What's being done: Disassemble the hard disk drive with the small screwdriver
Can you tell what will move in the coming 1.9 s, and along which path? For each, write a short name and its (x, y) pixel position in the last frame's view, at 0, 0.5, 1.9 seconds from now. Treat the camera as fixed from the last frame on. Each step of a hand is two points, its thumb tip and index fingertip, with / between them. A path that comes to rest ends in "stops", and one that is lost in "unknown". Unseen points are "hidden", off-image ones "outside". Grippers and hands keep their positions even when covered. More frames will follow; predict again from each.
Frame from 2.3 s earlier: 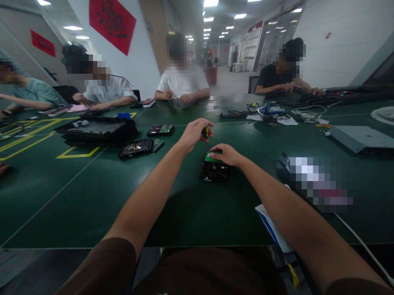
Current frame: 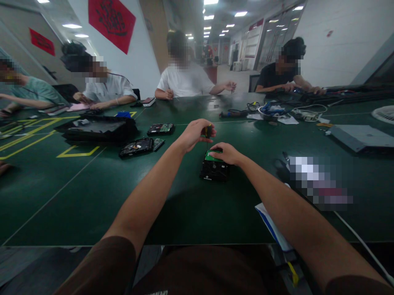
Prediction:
yellow and black screwdriver: (207, 134) (204, 131) (232, 134)
left hand: (210, 124)/(214, 126) (204, 116)/(208, 120) (235, 164)/(213, 146)
right hand: (210, 154)/(210, 150) (210, 152)/(210, 150) (233, 136)/(233, 131)

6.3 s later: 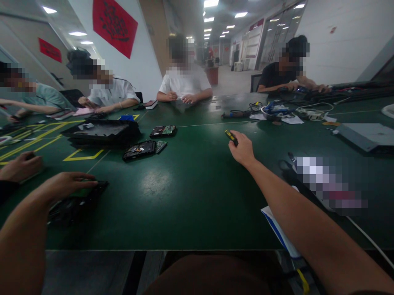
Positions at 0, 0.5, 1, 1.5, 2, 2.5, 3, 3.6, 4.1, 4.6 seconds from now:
yellow and black screwdriver: (234, 140) (234, 140) (232, 140) (231, 148) (225, 150) (224, 153) (224, 153) (224, 154) (224, 154) (226, 148)
black hard disk drive: hidden hidden (113, 190) (211, 171) stops
square green circuit board: hidden hidden (122, 178) (213, 167) stops
right hand: (232, 141)/(230, 131) (232, 141)/(229, 131) (230, 142)/(227, 132) (222, 143)/(223, 139) (218, 152)/(217, 151) (217, 159)/(218, 158) (217, 158)/(218, 158) (216, 159)/(218, 158) (216, 158)/(218, 157) (218, 150)/(219, 149)

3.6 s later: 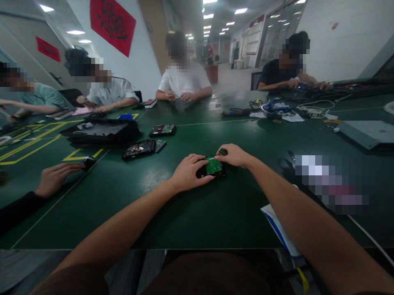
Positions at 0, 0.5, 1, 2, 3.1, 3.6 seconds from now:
yellow and black screwdriver: (224, 152) (224, 152) (226, 147) (218, 137) (217, 139) (236, 124)
left hand: (212, 178)/(211, 162) (213, 178)/(211, 160) (213, 178)/(209, 157) (214, 189)/(214, 163) (214, 188)/(214, 163) (211, 184)/(208, 159)
right hand: (216, 158)/(218, 156) (216, 157)/(218, 156) (218, 149)/(219, 148) (213, 136)/(216, 131) (208, 138)/(210, 131) (233, 123)/(235, 112)

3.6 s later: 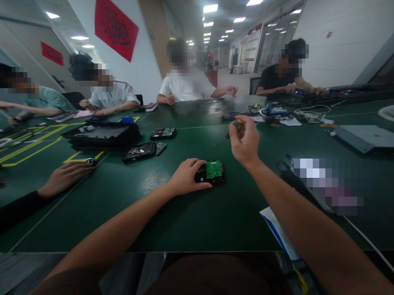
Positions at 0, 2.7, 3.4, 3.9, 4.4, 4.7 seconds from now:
yellow and black screwdriver: (235, 128) (237, 135) (238, 135) (239, 135) (235, 139) (232, 150)
black hard disk drive: (210, 174) (80, 200) stops
square green circuit board: (214, 170) hidden hidden (106, 171) stops
black hard drive with exposed motor: (140, 152) (140, 152) (140, 152) (140, 153) (163, 152) (197, 153)
narrow green and silver circuit board: (161, 149) (161, 149) (161, 149) (161, 147) (183, 150) (218, 154)
left hand: (211, 187)/(208, 162) (111, 165)/(102, 167) unknown
right hand: (232, 127)/(234, 117) (233, 134)/(236, 128) (234, 133)/(236, 128) (234, 134)/(237, 129) (231, 137)/(229, 133) (227, 151)/(230, 149)

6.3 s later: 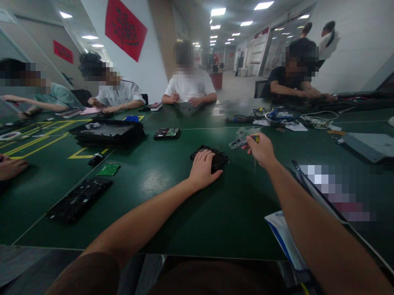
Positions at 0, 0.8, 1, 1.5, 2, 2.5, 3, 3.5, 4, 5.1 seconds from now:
yellow and black screwdriver: (257, 143) (234, 153) (237, 154) (234, 156) (230, 158) (234, 155) (233, 158) (233, 157) (234, 158) (237, 153)
black hard drive with exposed motor: (209, 159) (209, 156) (209, 156) (210, 156) (207, 155) (209, 155) (206, 151) (207, 151) (209, 151) (216, 158)
narrow green and silver circuit board: (243, 138) (215, 157) (220, 158) (219, 157) (218, 157) (218, 158) (212, 156) (213, 156) (213, 155) (225, 159)
left hand: (222, 171)/(215, 153) (217, 166)/(212, 155) (218, 167)/(218, 160) (219, 169)/(215, 158) (217, 170)/(217, 161) (213, 168)/(213, 162) (211, 164)/(211, 155) (211, 164)/(211, 153) (211, 166)/(209, 155) (215, 167)/(209, 155)
right hand: (246, 138)/(247, 137) (229, 152)/(227, 149) (232, 153)/(232, 151) (229, 156)/(227, 153) (223, 159)/(223, 154) (231, 157)/(228, 153) (227, 161)/(227, 159) (228, 158)/(229, 158) (230, 159)/(231, 158) (232, 153)/(232, 153)

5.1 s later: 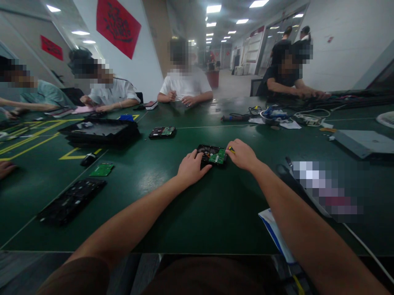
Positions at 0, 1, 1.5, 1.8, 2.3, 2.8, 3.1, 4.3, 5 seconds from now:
yellow and black screwdriver: (232, 151) (222, 157) (235, 137) (241, 134) (243, 135) (243, 134) (244, 134) (231, 139) (228, 140)
black hard drive with exposed motor: (211, 156) (211, 156) (214, 157) (215, 157) (214, 157) (210, 160) (212, 162) (218, 168) (218, 168)
narrow green and silver circuit board: (220, 157) (217, 158) (222, 156) (224, 155) (223, 155) (212, 153) (211, 153) (215, 158) (214, 157)
left hand: (210, 165)/(204, 153) (211, 166)/(207, 153) (212, 167)/(204, 145) (211, 168)/(204, 146) (211, 168)/(204, 146) (217, 168)/(203, 148) (209, 157)/(203, 149) (209, 159)/(211, 154) (210, 159)/(211, 154)
right hand: (227, 150)/(228, 150) (219, 157)/(217, 156) (233, 141)/(229, 128) (238, 136)/(239, 122) (241, 140)/(244, 122) (240, 139)/(244, 122) (241, 139)/(245, 122) (224, 142)/(232, 123) (223, 144)/(228, 127)

